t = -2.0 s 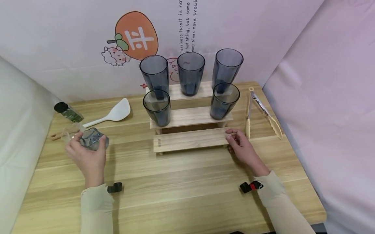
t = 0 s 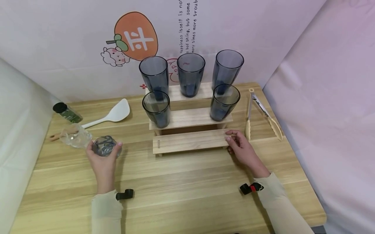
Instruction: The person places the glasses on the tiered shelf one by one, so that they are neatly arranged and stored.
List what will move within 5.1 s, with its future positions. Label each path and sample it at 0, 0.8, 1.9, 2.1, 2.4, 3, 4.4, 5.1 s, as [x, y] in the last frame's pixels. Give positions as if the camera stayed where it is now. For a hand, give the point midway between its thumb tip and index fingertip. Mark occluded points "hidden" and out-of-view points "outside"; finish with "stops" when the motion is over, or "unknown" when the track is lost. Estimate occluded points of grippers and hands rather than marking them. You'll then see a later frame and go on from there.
small blue faceted glass: [106, 146] [115, 146] [190, 139] [203, 135] [214, 134] [218, 134] stops
left hand: [109, 142] [121, 141] [201, 137] [212, 134] [223, 132] [226, 131] [96, 143] [75, 134]

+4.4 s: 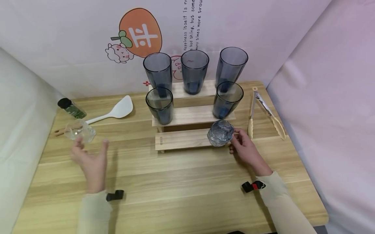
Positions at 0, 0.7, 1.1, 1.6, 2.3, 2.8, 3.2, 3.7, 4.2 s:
small clear faceted glass: [80, 132] [79, 132] [79, 132] [87, 138] [90, 140] [99, 143] [99, 142] [100, 142] [121, 140]
left hand: [100, 138] [79, 130] [77, 129] [85, 136] [89, 130] [99, 136] [103, 136] [105, 135] [130, 136]

